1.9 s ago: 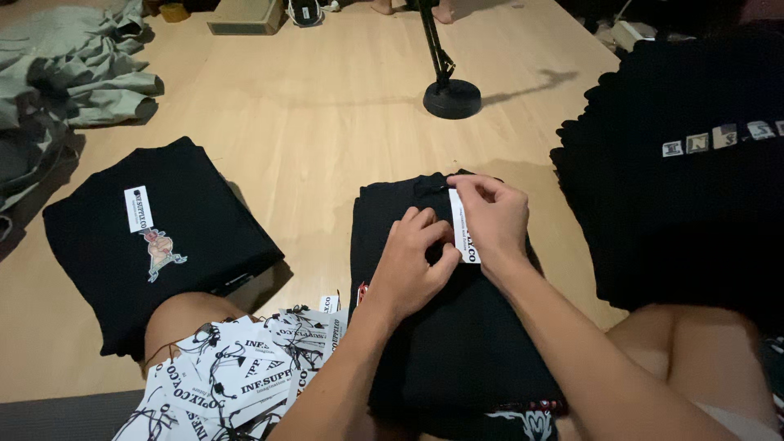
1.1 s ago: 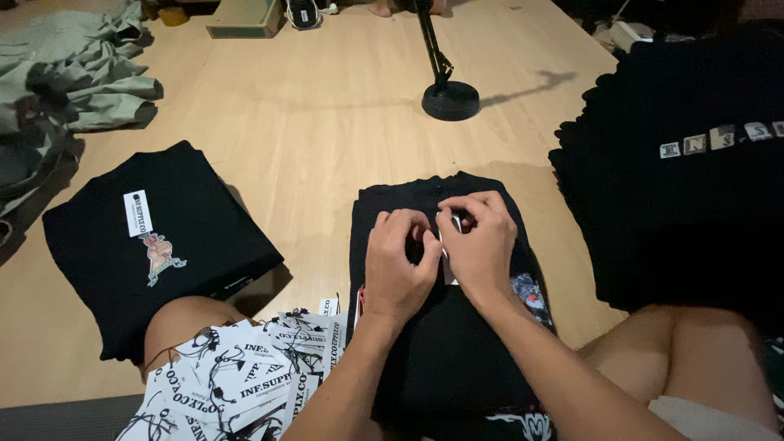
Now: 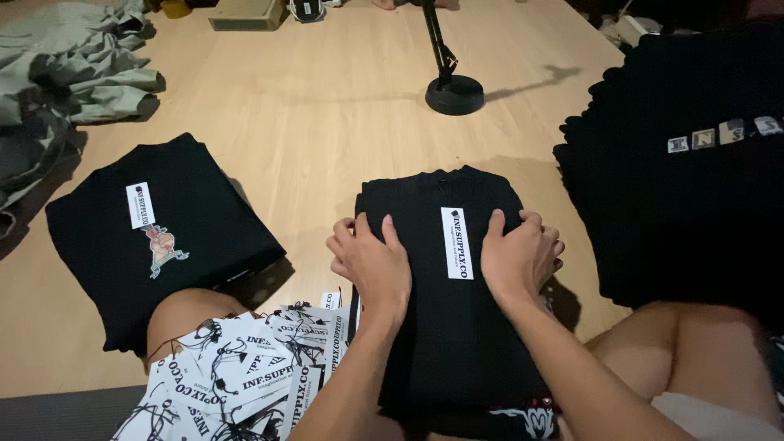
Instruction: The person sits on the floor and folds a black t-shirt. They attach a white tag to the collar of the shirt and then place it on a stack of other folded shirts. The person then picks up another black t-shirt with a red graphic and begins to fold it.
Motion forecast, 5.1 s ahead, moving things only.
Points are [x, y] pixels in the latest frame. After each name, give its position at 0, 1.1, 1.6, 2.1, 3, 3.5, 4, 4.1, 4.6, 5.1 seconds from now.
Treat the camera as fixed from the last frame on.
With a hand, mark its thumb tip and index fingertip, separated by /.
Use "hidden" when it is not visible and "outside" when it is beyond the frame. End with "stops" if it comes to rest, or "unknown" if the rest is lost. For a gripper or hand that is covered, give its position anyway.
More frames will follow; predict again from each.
black t-shirt with small chest emblem: [448, 292] [453, 289] [451, 293] [450, 296] [453, 289] [449, 263] [449, 256] [450, 256] [447, 256] [403, 225]
white hang tag: [457, 243] [458, 245] [457, 246] [458, 247] [458, 245] [451, 219] [446, 214] [447, 214] [445, 211] [396, 192]
left hand: [385, 217]/[365, 217] [389, 228]/[395, 199] [380, 232]/[385, 219] [381, 227]/[382, 214] [381, 217]/[365, 235] [370, 196]/[361, 206] [371, 214]/[361, 217] [372, 215]/[361, 218] [402, 198]/[359, 211] [354, 188]/[322, 172]
right hand: [501, 216]/[526, 217] [507, 215]/[513, 211] [511, 222]/[522, 212] [502, 214]/[538, 198] [513, 225]/[558, 198] [516, 213]/[540, 197] [514, 219]/[530, 211] [516, 220]/[531, 217] [476, 185]/[528, 192] [410, 186]/[487, 152]

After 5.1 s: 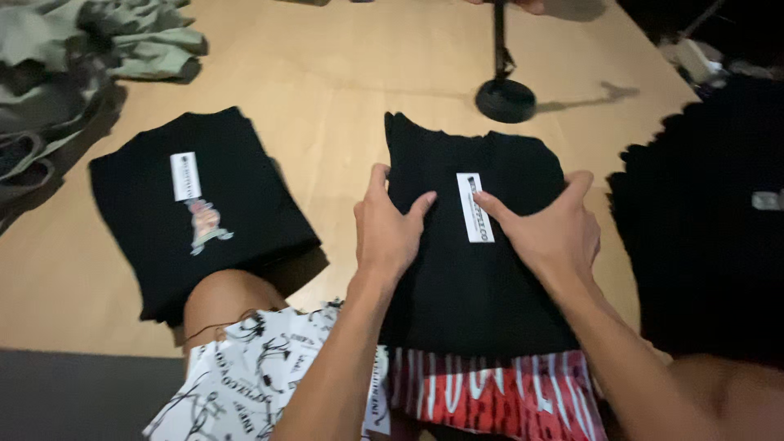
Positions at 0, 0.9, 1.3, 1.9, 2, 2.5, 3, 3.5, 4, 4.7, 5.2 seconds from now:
black t-shirt with small chest emblem: [475, 243] [214, 181] [201, 191] [184, 205] [181, 205] [183, 204] [171, 200] [172, 201] [166, 199] [178, 204] [175, 205]
white hang tag: [475, 207] [187, 151] [178, 168] [160, 174] stops
stack of folded black t-shirts: [202, 213] [202, 213] [202, 213] [202, 213] [202, 213] [202, 213] [202, 213] [202, 213] [202, 213] [183, 218] [180, 221]
left hand: [427, 195]/[392, 173] [126, 147]/[124, 152] [152, 230]/[131, 232] [136, 254]/[126, 258] [142, 253]/[130, 261] [145, 257]/[128, 262] [167, 231]/[131, 240] [177, 225]/[127, 238] [180, 224]/[135, 230] [176, 247]/[155, 295] [168, 260]/[152, 301]
right hand: [485, 201]/[571, 177] [193, 125]/[261, 102] [234, 178]/[267, 134] [247, 200]/[256, 162] [240, 198]/[251, 160] [215, 205]/[243, 182] [201, 214]/[233, 195] [198, 214]/[233, 192] [191, 220]/[221, 191] [200, 222]/[255, 192] [192, 227]/[249, 194]

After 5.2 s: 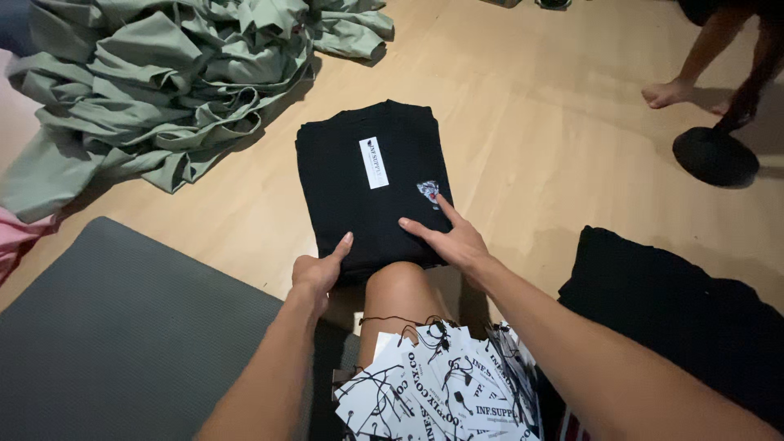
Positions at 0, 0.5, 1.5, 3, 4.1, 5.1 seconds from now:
black t-shirt with small chest emblem: [374, 190] [332, 201] [309, 213] [311, 233] [415, 271] [415, 271]
white hang tag: [374, 163] [330, 177] [314, 185] stops
stack of folded black t-shirts: [374, 206] [333, 218] [311, 231] [310, 251] [407, 288] [407, 288]
left hand: [353, 237]/[321, 265] [320, 257]/[301, 287] [301, 258]/[274, 277] [398, 224]/[342, 198] [646, 305]/[657, 298] [673, 324]/[665, 305]
right hand: [398, 221]/[438, 196] [367, 235]/[401, 200] [350, 240]/[384, 207] [424, 232]/[422, 228] [689, 337]/[706, 329] outside/[574, 427]

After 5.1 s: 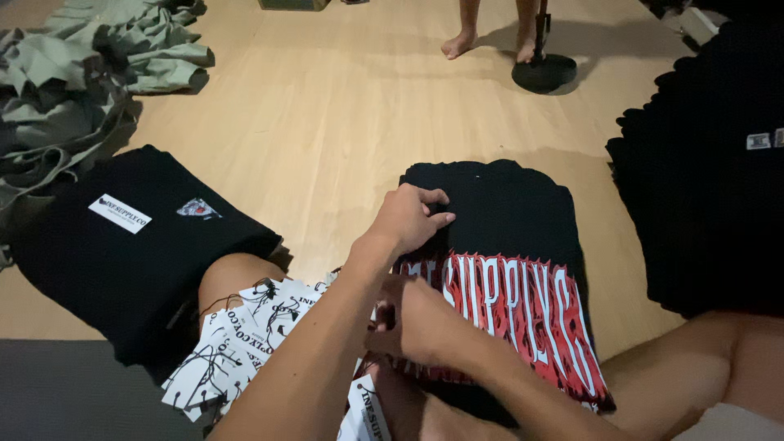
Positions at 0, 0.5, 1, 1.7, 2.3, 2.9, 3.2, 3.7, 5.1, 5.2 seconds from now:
white hang tag: hidden [379, 300] [401, 265] [480, 211] [570, 246] [579, 253] hidden hidden [576, 283] [577, 284]
left hand: [452, 217]/[448, 205] [434, 196]/[436, 225] [406, 299]/[408, 302] [455, 212]/[458, 221] [504, 221]/[500, 222] [473, 208]/[479, 216] [475, 197]/[480, 209] [462, 180]/[464, 182] [481, 179]/[476, 167] [482, 180]/[474, 168]
right hand: [369, 337]/[367, 323] [397, 267]/[386, 256] [418, 243]/[408, 239] [515, 196]/[499, 193] [518, 186]/[508, 218] [522, 187]/[515, 222] [527, 189]/[517, 225] [530, 188]/[516, 224] [488, 193]/[485, 196] [489, 196]/[487, 196]

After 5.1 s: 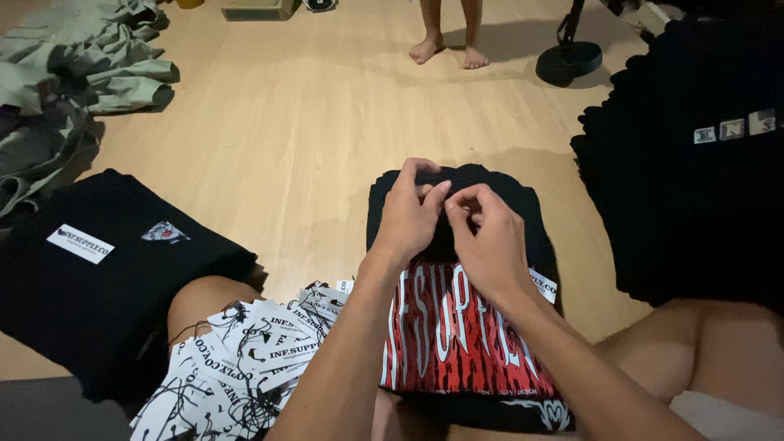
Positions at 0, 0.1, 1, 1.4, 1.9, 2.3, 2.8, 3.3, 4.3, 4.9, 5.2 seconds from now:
white hang tag: [539, 285] [540, 286] [548, 282] [548, 279] [549, 282] stops
right hand: [451, 202]/[449, 204] [451, 204]/[450, 205] [458, 179]/[457, 180] [463, 182]/[466, 186] [465, 184]/[470, 186] [466, 180]/[464, 182] [457, 181]/[458, 182] stops

